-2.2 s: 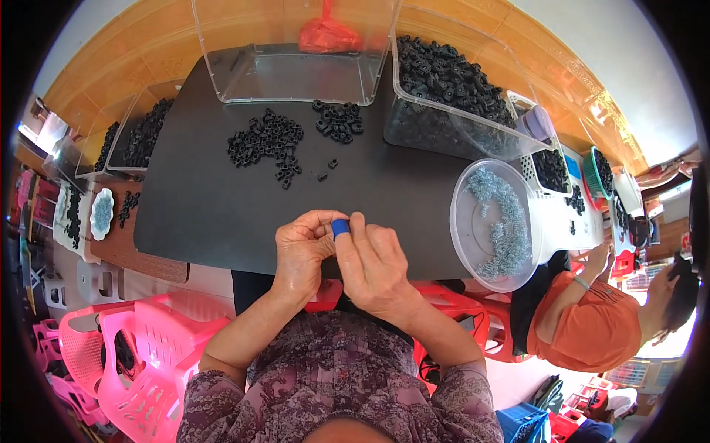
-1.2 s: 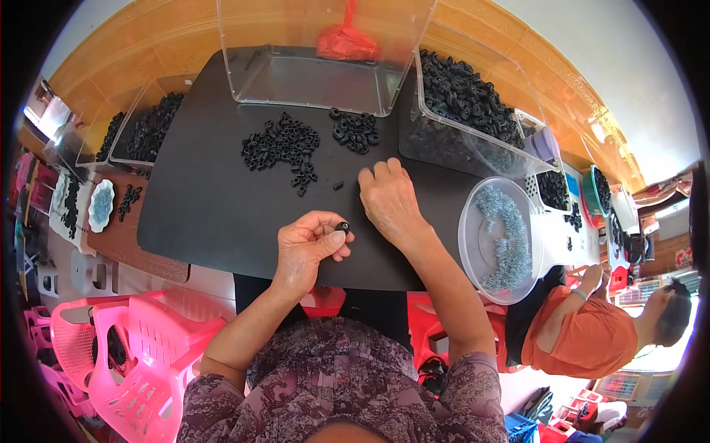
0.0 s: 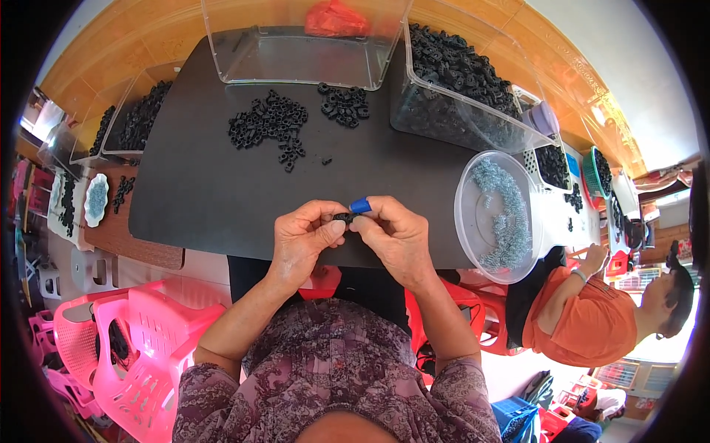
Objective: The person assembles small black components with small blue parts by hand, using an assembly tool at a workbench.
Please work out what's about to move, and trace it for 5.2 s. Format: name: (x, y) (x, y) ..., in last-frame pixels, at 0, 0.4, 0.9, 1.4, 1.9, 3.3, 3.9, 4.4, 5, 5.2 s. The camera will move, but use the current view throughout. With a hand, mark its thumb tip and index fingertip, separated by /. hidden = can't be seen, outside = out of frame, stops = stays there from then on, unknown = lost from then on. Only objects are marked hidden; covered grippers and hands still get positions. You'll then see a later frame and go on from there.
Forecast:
pile of small black plastic parts: (344, 105) (344, 105) (344, 105) (344, 105) (344, 105) (344, 105) (359, 107) (370, 148) (353, 155) (353, 155)
left hand: (343, 224)/(346, 212) (342, 224)/(346, 213) (346, 232)/(351, 221) (344, 229)/(347, 222) (337, 228)/(339, 214) (339, 64)/(338, 50) (362, 118)/(352, 89) (364, 157)/(365, 130) (303, 177)/(311, 163) (315, 179)/(325, 166)
right hand: (360, 220)/(356, 208) (359, 224)/(357, 214) (358, 230)/(362, 222) (363, 224)/(360, 217) (379, 226)/(377, 210) stops

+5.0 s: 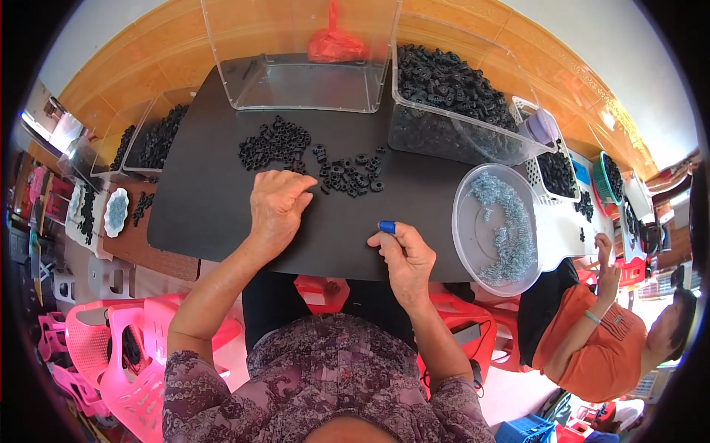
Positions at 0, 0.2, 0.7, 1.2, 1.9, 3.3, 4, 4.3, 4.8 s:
black plastic housing: (319, 151) (319, 151) (319, 151) (322, 170) (328, 202) (348, 241) (350, 242) (350, 243) (355, 254)
left hand: (307, 196)/(313, 183) (318, 198)/(327, 186) (311, 175)/(318, 169) (314, 151)/(316, 152) (331, 209)/(333, 200) (351, 249)/(349, 238) (352, 251)/(354, 237) (355, 253)/(356, 238) (351, 259)/(356, 245)
right hand: (383, 237)/(382, 227) (381, 239)/(380, 228) (383, 238)/(380, 229) (380, 237)/(377, 228) (388, 235)/(384, 226) (484, 215)/(487, 212) (476, 221)/(482, 217) (379, 247)/(384, 239) (367, 255)/(374, 253)

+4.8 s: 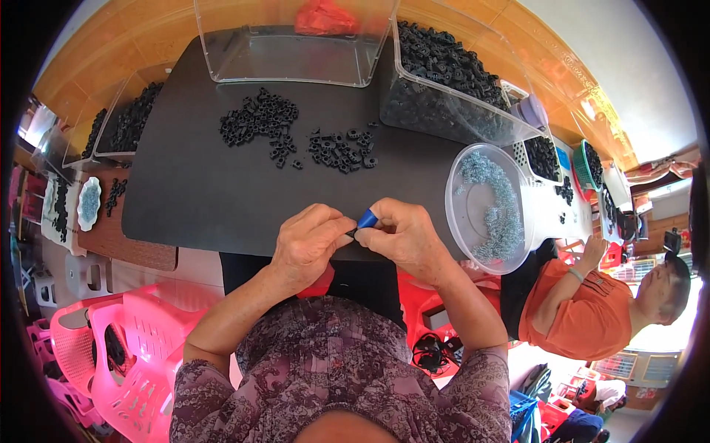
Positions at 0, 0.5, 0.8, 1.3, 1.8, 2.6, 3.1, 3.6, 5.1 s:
black plastic housing: (349, 234) (329, 219) (330, 220) (330, 222) (334, 222) (330, 220) (334, 224) (336, 225) hidden
left hand: (344, 239)/(350, 224) (332, 226)/(334, 215) (333, 228)/(335, 216) (334, 229)/(335, 217) (338, 227)/(341, 213) (331, 225)/(336, 210) (341, 231)/(345, 217) (340, 233)/(344, 222) (329, 217)/(330, 209)
right hand: (361, 235)/(367, 233) (367, 188)/(372, 180) (363, 181)/(356, 164) (361, 180)/(364, 175) (352, 224)/(350, 216) (349, 222)/(351, 211) (352, 225)/(352, 216) (354, 226)/(358, 219) (379, 213)/(375, 204)

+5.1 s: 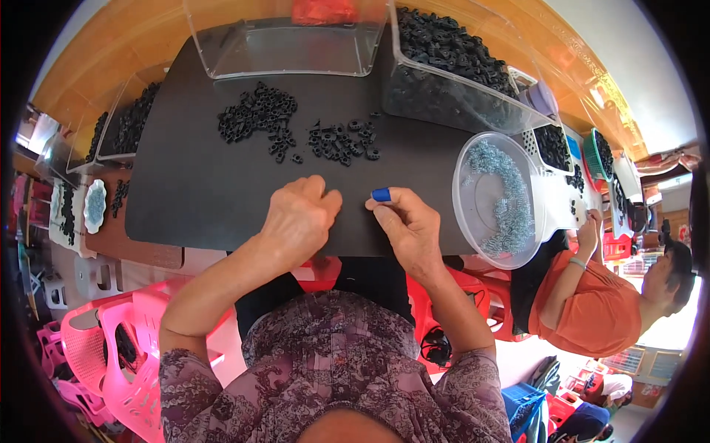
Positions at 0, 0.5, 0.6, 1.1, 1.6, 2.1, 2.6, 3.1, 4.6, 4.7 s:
black plastic housing: (373, 154) (373, 154) (373, 154) hidden hidden hidden hidden hidden (361, 225) (360, 225)
left hand: (328, 214)/(329, 205) (333, 229)/(331, 220) (333, 225)/(333, 214) (413, 57)/(413, 44) (350, 125)/(362, 109) (353, 174)/(369, 157) (360, 172)/(370, 165) (382, 183)/(381, 173) (365, 232)/(363, 222) (365, 233)/(363, 223)
right hand: (380, 208)/(375, 198) (384, 181)/(385, 171) (382, 169)/(385, 158) (366, 165)/(373, 158) (364, 161)/(372, 156) (376, 175)/(384, 173) (391, 188)/(397, 184) (401, 192)/(405, 185) (475, 188)/(482, 198) (475, 187)/(483, 199)

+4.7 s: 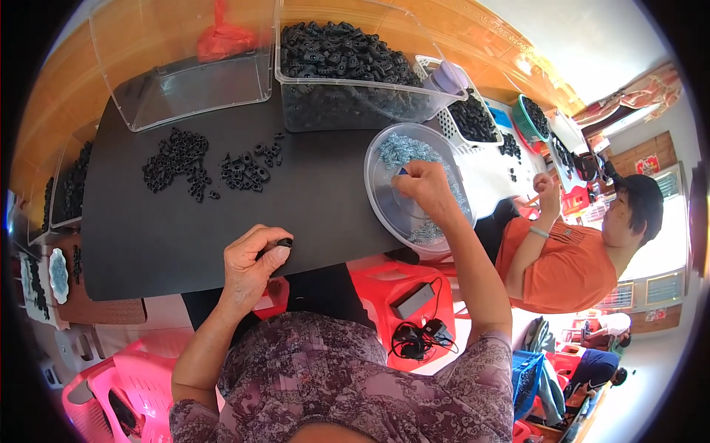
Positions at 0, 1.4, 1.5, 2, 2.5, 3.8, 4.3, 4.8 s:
black plastic housing: (284, 243) (282, 242) (284, 240) (282, 241) (278, 240) (263, 239) (264, 239) (268, 240)
small black plastic insert: hidden hidden hidden hidden hidden hidden (283, 229) (271, 238)
left hand: (291, 249)/(289, 240) (287, 247)/(287, 236) (288, 246)/(289, 234) (283, 247)/(285, 232) (280, 246)/(282, 233) (264, 245)/(266, 233) (267, 245)/(267, 234) (271, 246)/(272, 234)
right hand: (397, 181)/(409, 190) (401, 189)/(402, 183) (383, 201)/(384, 193) (294, 238)/(290, 226) (291, 237)/(288, 228) (289, 169)/(291, 163) (287, 218)/(282, 213) (277, 235)/(275, 223)

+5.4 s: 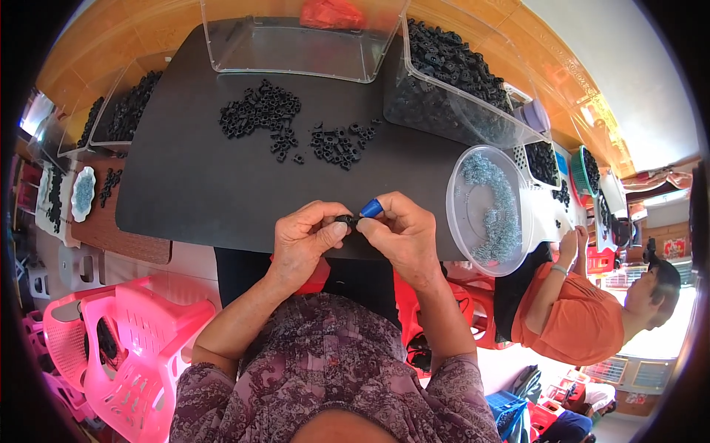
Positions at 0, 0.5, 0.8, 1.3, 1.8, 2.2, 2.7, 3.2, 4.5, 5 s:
black plastic housing: hidden hidden hidden hidden hidden hidden hidden hidden (365, 205) (369, 223)
left hand: (345, 226)/(349, 216) (350, 229)/(352, 220) (349, 230)/(352, 222) (335, 223)/(337, 213) (337, 228)/(335, 219) (338, 227)/(339, 216) (428, 67)/(445, 53) (338, 115)/(347, 108) (366, 216)/(371, 201) (369, 231)/(375, 218)
right hand: (363, 223)/(365, 214) (360, 226)/(363, 217) (362, 224)/(367, 220) (356, 227)/(361, 216) (374, 231)/(372, 221) (372, 222)/(369, 215) (367, 223)/(368, 216) (367, 223)/(365, 216) (462, 198)/(468, 197) (414, 228)/(421, 218)

